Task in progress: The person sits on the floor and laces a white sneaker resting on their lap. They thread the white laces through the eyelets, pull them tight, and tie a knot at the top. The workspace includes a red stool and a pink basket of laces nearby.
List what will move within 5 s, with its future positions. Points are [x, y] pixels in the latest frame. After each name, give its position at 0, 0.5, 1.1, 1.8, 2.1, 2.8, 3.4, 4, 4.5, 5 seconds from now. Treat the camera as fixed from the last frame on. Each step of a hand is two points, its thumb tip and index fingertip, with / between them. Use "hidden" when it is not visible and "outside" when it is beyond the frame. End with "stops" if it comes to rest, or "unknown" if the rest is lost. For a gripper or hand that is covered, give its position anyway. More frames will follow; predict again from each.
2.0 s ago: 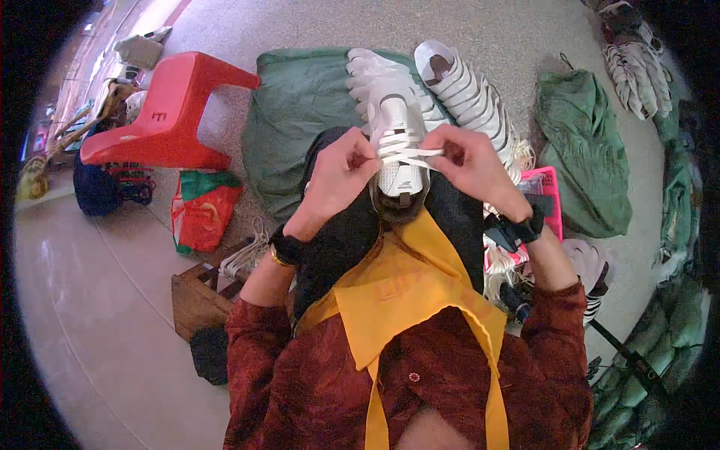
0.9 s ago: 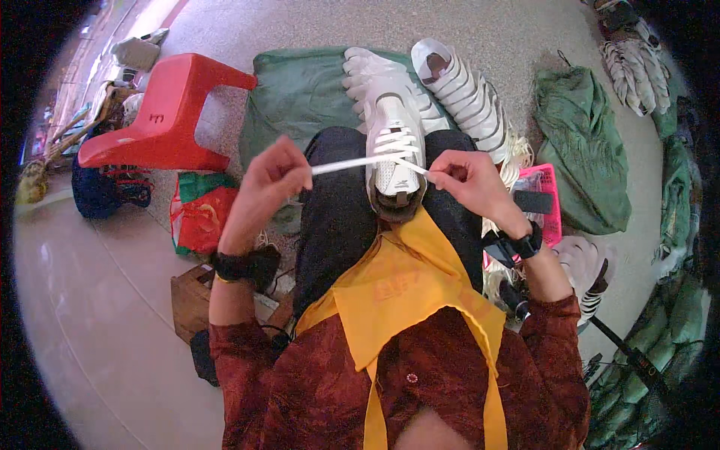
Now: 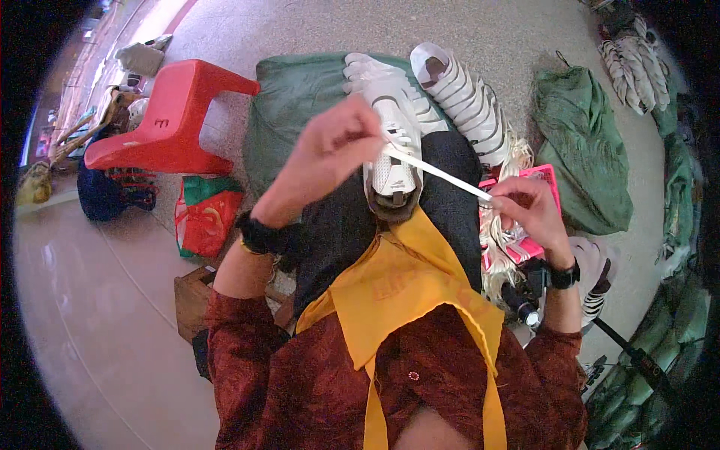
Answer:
white shoelace: [396, 152] [392, 148] [392, 145] [391, 142] [390, 143] [395, 142] [391, 139] [389, 134] [390, 154] [395, 153]
left hand: [384, 146]/[376, 146] [320, 129]/[312, 137] [384, 178]/[385, 171] [374, 165]/[368, 164] [375, 166]/[372, 164] [382, 161]/[383, 157] [385, 160]/[383, 157] [385, 158]/[382, 155] [366, 160]/[357, 161] [355, 143]/[360, 146]
right hand: [493, 202]/[490, 202] [489, 211]/[487, 210] [407, 177]/[406, 175] [411, 201]/[402, 193] [419, 203]/[406, 196] [418, 199]/[410, 193] [416, 167]/[414, 159] [408, 159]/[409, 156] [471, 155]/[462, 152] [552, 157]/[539, 139]

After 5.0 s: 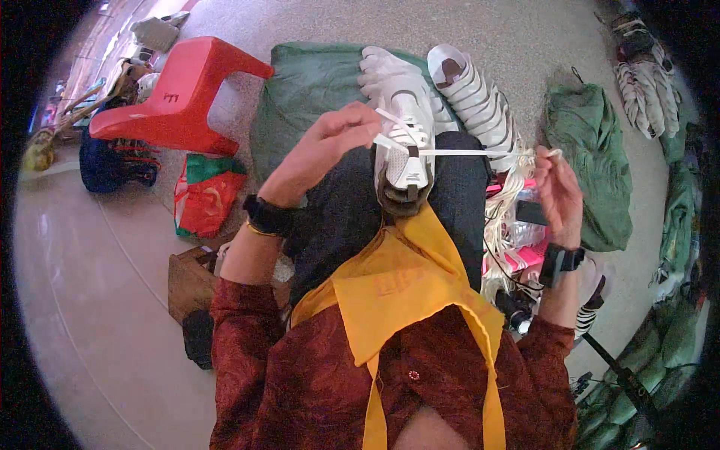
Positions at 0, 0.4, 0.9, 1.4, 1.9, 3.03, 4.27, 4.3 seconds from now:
left hand: [373, 132]/[376, 137] [392, 137]/[392, 131] [397, 143]/[402, 135] [373, 143]/[374, 137] [390, 156]/[388, 152] [410, 165]/[402, 160] [409, 190]/[405, 185] [407, 184]/[403, 179]
right hand: [561, 169]/[550, 150] [587, 204]/[584, 194] [528, 177]/[526, 170] [440, 155]/[432, 147] [415, 165]/[415, 165] [422, 169]/[419, 157] [423, 154]/[422, 156] [423, 154]/[421, 157]

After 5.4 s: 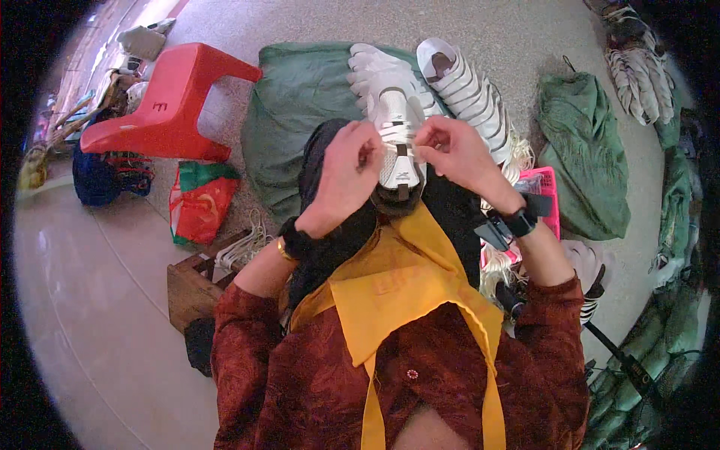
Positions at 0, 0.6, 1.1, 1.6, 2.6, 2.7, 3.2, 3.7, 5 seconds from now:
left hand: [378, 149]/[373, 149] [197, 192]/[197, 194] [285, 170]/[278, 157] [354, 152]/[347, 151] [235, 187]/[230, 187] [213, 193]/[208, 196] [195, 194]/[192, 193] [194, 120]/[192, 119] [360, 156]/[355, 157]
right hand: [418, 149]/[421, 147] [424, 146]/[421, 141] [444, 158]/[441, 151] [453, 155]/[453, 150] [556, 189]/[555, 182] [559, 190]/[558, 184] [562, 189]/[561, 185] [521, 145]/[522, 152] [431, 146]/[432, 146]

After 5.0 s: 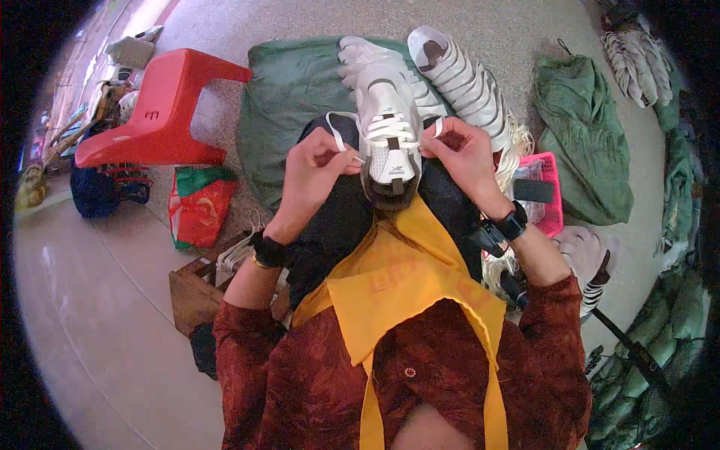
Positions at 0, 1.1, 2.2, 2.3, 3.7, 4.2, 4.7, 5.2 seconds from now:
white shoelace: [390, 135] [392, 134] [390, 133] [390, 132] [389, 130] [390, 130] [374, 130] [384, 144]
left hand: [352, 152]/[346, 153] [360, 145]/[352, 148] [371, 154]/[355, 152] [371, 157]/[356, 151] [364, 154]/[357, 149] stops
right hand: [425, 137]/[425, 137] [423, 145]/[426, 142] [423, 154]/[427, 141] [423, 152]/[425, 138] [422, 155]/[417, 144] [419, 149]/[417, 141] [377, 152]/[377, 145] [447, 186]/[463, 186]

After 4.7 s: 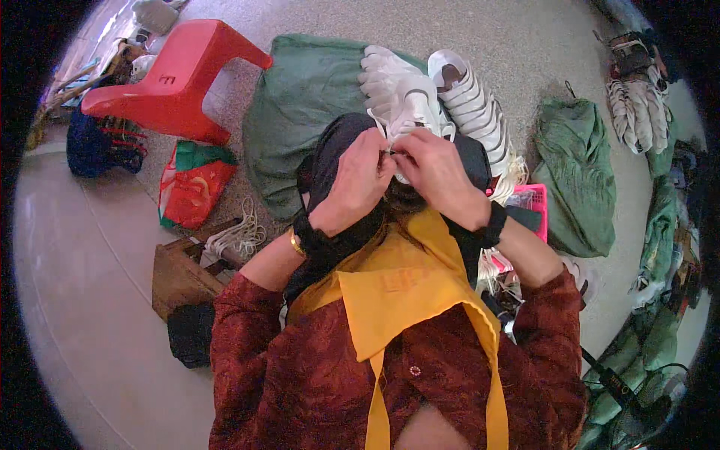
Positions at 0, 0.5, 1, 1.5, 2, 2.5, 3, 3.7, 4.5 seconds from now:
white shoelace: [402, 135] [418, 148] [440, 155] [417, 156] [408, 162] [415, 156] stops
white sneaker: [412, 144] [416, 150] [426, 149] [416, 153] [407, 154] [414, 151] stops
left hand: [387, 155]/[382, 147] [387, 155]/[382, 148] [420, 163]/[415, 159] [365, 156]/[355, 167] [353, 181]/[338, 182] [379, 153]/[377, 148] [384, 141]/[378, 139] [378, 148]/[372, 153] [375, 146]/[369, 132]
right hand: [401, 156]/[403, 150] [478, 191]/[490, 194] [488, 153]/[480, 166] [488, 193]/[488, 208] [510, 212]/[510, 223] [460, 165]/[461, 155] [440, 167]/[443, 162] [463, 160]/[459, 166] [456, 156]/[460, 151]

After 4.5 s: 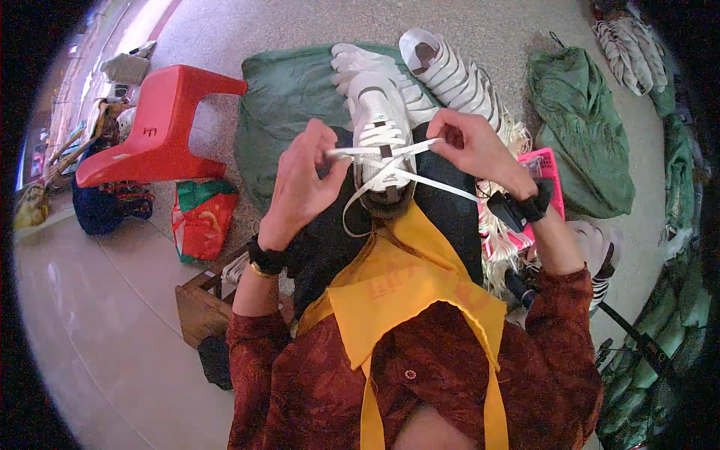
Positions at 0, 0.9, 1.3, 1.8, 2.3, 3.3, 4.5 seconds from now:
left hand: [342, 158]/[330, 146] [316, 195]/[313, 192] [332, 184]/[323, 181] [327, 184]/[318, 189] [329, 183]/[319, 188] [326, 187]/[312, 199] [320, 183]/[314, 182]
right hand: [434, 144]/[437, 139] [430, 147]/[431, 140] [424, 150]/[426, 146] [420, 149]/[428, 144] [421, 146]/[426, 142] [420, 146]/[429, 144] [455, 165]/[452, 156]

